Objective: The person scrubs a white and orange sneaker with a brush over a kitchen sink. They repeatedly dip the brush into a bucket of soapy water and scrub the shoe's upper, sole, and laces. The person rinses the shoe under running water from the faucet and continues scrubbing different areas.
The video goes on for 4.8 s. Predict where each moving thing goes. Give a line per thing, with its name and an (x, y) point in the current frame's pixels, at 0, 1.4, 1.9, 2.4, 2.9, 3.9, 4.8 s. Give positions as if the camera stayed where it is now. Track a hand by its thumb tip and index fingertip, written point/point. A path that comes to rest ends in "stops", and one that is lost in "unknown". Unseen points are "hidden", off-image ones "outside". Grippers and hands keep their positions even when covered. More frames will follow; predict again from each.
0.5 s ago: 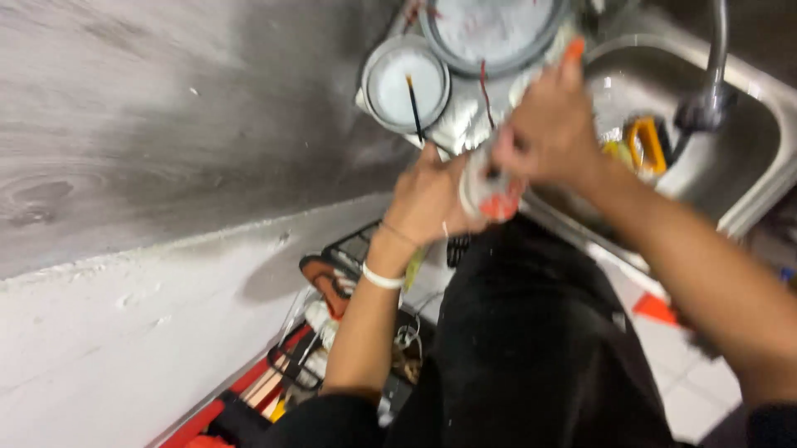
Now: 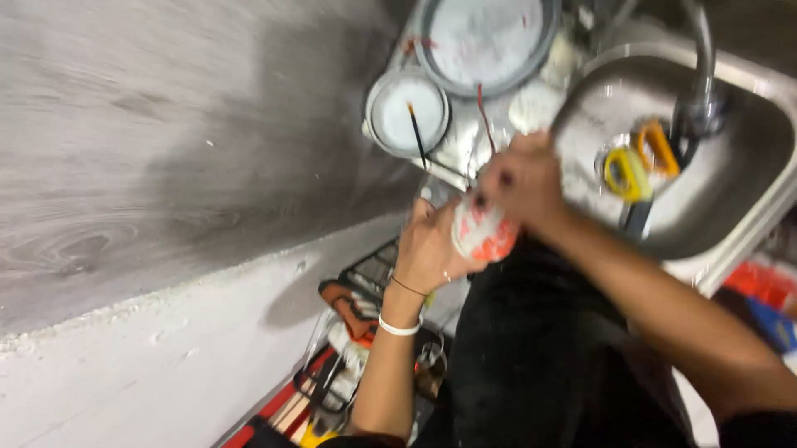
white, orange and black sneaker: (483, 224) (485, 238) (483, 234) (479, 232) (486, 241) (479, 210) (472, 184)
black and orange scrub brush: hidden (535, 169) (524, 169) (511, 170) (517, 147) (572, 160) (546, 118)
left hand: (489, 265)/(467, 204) (481, 278)/(459, 238) (487, 269)/(461, 224) (489, 269)/(461, 220) (495, 267)/(475, 209) (461, 268)/(437, 225) (473, 224)/(451, 176)
right hand: (486, 188)/(496, 197) (503, 178)/(514, 187) (490, 202)/(498, 214) (475, 194)/(496, 209) (475, 204)/(496, 207) (537, 166)/(543, 174) (533, 137)/(537, 136)

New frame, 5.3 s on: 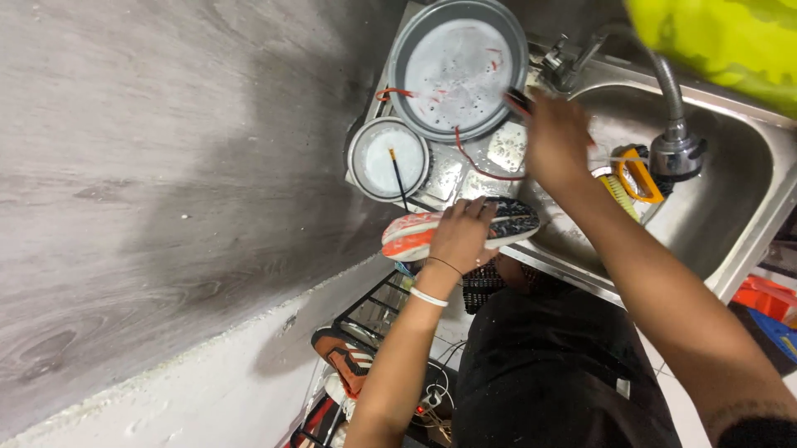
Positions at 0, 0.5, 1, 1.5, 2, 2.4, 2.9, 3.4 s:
black and orange scrub brush: (536, 111) (555, 166) (551, 196) (549, 181) (539, 165) (550, 192) (556, 183) (541, 157)
left hand: (496, 250)/(495, 207) (506, 227)/(490, 199) (501, 211)/(484, 194) (501, 194)/(476, 185) (509, 222)/(498, 163) (507, 221)/(496, 163) (520, 218)/(490, 160) (521, 218)/(487, 163)
right hand: (535, 122)/(535, 94) (548, 166)/(548, 150) (553, 196)/(547, 188) (552, 183)/(546, 176) (539, 173)/(539, 169) (552, 189)/(551, 184) (553, 179)/(548, 182) (543, 162)/(538, 159)

